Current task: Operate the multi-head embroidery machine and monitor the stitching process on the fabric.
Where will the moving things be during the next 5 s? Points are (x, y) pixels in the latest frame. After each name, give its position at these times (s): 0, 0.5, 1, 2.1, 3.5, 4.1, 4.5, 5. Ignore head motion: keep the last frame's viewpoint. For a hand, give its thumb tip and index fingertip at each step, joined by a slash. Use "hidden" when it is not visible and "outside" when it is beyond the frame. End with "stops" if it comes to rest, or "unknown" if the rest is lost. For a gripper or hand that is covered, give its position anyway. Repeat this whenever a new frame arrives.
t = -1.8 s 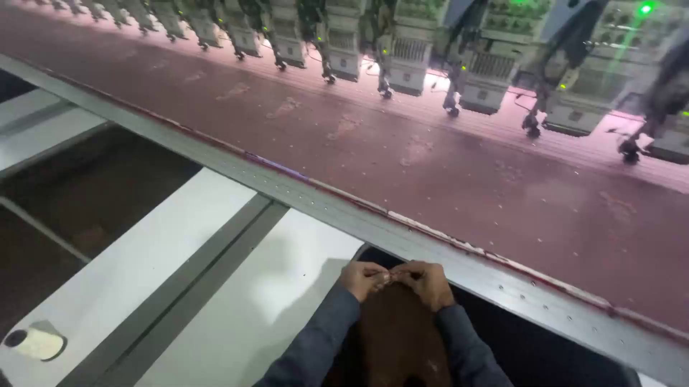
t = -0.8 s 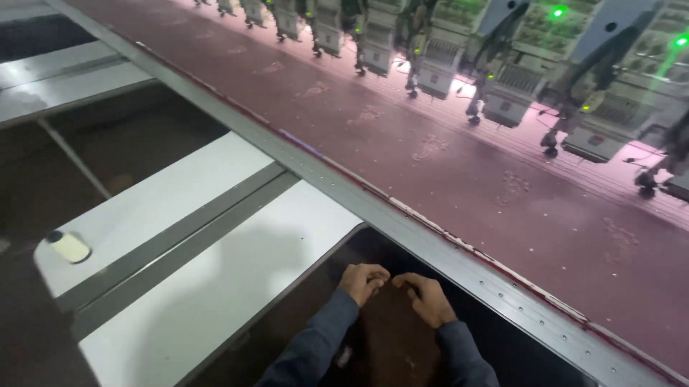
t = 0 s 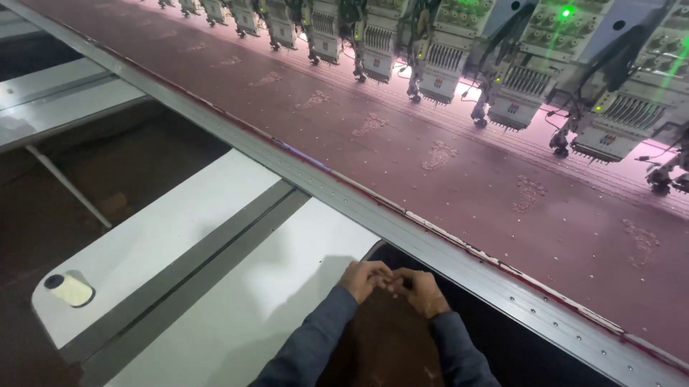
loose pink embroidery threads: hidden hidden hidden hidden (374, 190) (360, 204) (363, 212) (374, 198)
left hand: (377, 276)/(390, 275) (379, 274)/(386, 274) (381, 267)/(384, 256) (385, 212)/(387, 207) (346, 209)/(348, 199) (344, 202)/(353, 205) (360, 210)/(356, 209) (366, 203)/(371, 208)
right hand: (393, 292)/(387, 282) (394, 282)/(385, 281) (386, 261)/(382, 258) (407, 213)/(404, 212) (362, 207)/(371, 215) (366, 218)/(360, 221) (371, 223)/(365, 227) (383, 208)/(380, 209)

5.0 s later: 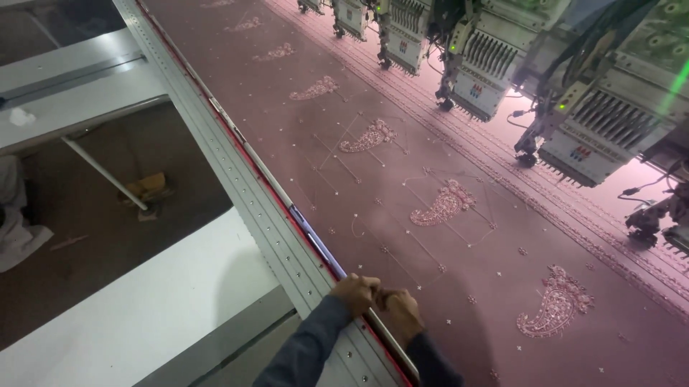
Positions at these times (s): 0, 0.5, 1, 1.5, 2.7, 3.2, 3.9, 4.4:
loose pink embroidery threads: (377, 292) (378, 268) (385, 270) (388, 275) (391, 255) (385, 247) (391, 256) (400, 257)
left hand: (369, 290)/(374, 297) (365, 259)/(372, 259) (377, 260)/(383, 264) (386, 265)/(388, 269) (382, 247)/(391, 253) (378, 242)/(384, 244) (392, 252)/(386, 253) (397, 254)/(401, 251)
right hand: (388, 306)/(381, 309) (385, 273)/(394, 275) (382, 278)/(387, 279) (386, 277)/(381, 284) (401, 262)/(406, 254) (383, 251)/(390, 260) (391, 266)/(387, 264) (403, 266)/(393, 265)

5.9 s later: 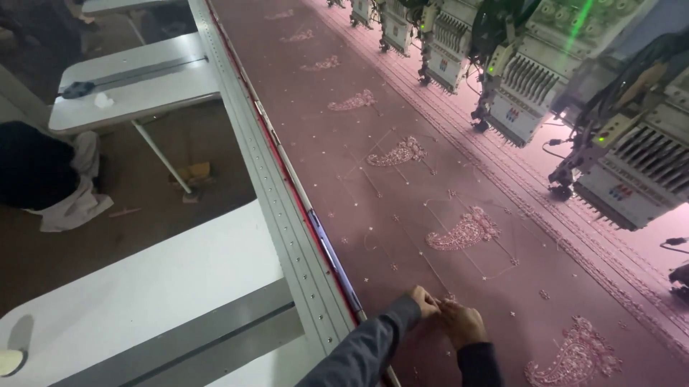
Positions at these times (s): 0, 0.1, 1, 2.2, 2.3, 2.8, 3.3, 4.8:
loose pink embroidery threads: (437, 304) (436, 303) (434, 313) (419, 278) (419, 286) (402, 297) (376, 253) (372, 261)
left hand: (441, 313)/(436, 313) (436, 311)/(432, 310) (429, 311)/(436, 310) (403, 297)/(415, 281) (401, 295)/(415, 283) (400, 296)/(400, 292) (383, 247)/(375, 241) (375, 258)/(366, 253)
right hand: (442, 311)/(442, 301) (457, 304)/(447, 296) (448, 305)/(452, 310) (420, 305)/(419, 283) (420, 302)/(417, 291) (409, 312)/(401, 310) (369, 267)/(378, 256) (386, 252)/(388, 241)

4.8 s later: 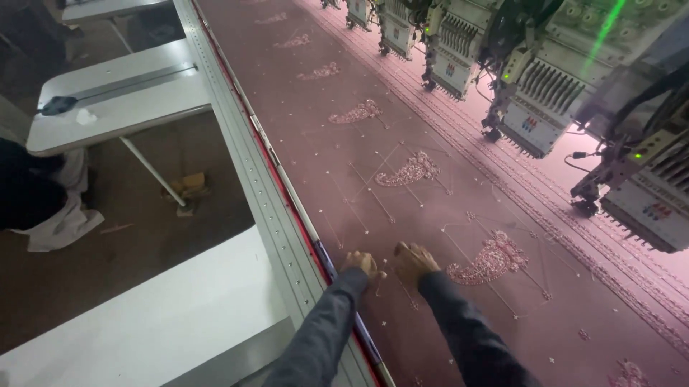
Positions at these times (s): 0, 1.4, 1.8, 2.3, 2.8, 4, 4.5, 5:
left hand: (382, 272)/(373, 267) (378, 269)/(369, 268) (388, 266)/(375, 253) (375, 258)/(370, 255) (386, 266)/(381, 267) (380, 263)/(378, 262) (384, 261)/(383, 246) (382, 268)/(383, 270)
right hand: (394, 266)/(396, 254) (414, 277)/(423, 278) (407, 269)/(414, 271) (409, 272)/(407, 273) (419, 300)/(413, 299) (392, 272)/(393, 276) (395, 274)/(391, 276) (395, 277)/(392, 283)

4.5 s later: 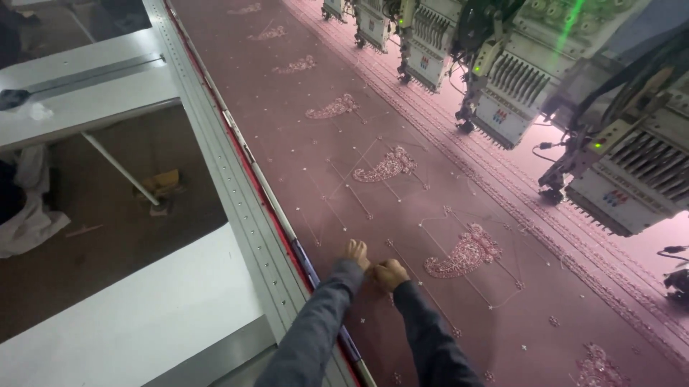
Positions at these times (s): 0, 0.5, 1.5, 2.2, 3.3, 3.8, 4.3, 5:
loose pink embroidery threads: (371, 268) (367, 267) (411, 273) (430, 281) (416, 288) (410, 292) (389, 247) (384, 268)
left hand: (363, 256)/(362, 242) (362, 263)/(362, 265) (399, 269)/(407, 274) (414, 284)/(427, 278) (417, 287)/(419, 281) (411, 288)/(410, 285) (378, 234)/(382, 241) (380, 263)/(380, 260)
right hand: (374, 268)/(371, 271) (374, 272)/(371, 278) (419, 285)/(416, 287) (421, 294)/(430, 287) (419, 295)/(419, 293) (416, 307)/(411, 303) (414, 248)/(404, 246) (396, 279)/(393, 278)

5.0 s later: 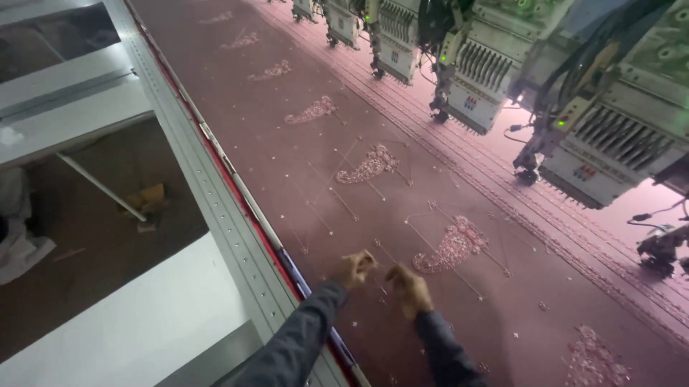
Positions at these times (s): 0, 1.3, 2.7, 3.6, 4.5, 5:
loose pink embroidery threads: (378, 271) (395, 248) (433, 290) (444, 287) (439, 249) (443, 264)
left hand: (373, 266)/(373, 263) (397, 250)/(398, 247) (432, 286)/(437, 281) (444, 267)/(449, 269) (440, 253)/(444, 243) (441, 274)/(446, 258)
right hand: (391, 282)/(388, 281) (398, 258)/(399, 258) (449, 295)/(449, 292) (437, 299)/(431, 295) (451, 286)/(470, 275) (466, 277)/(477, 276)

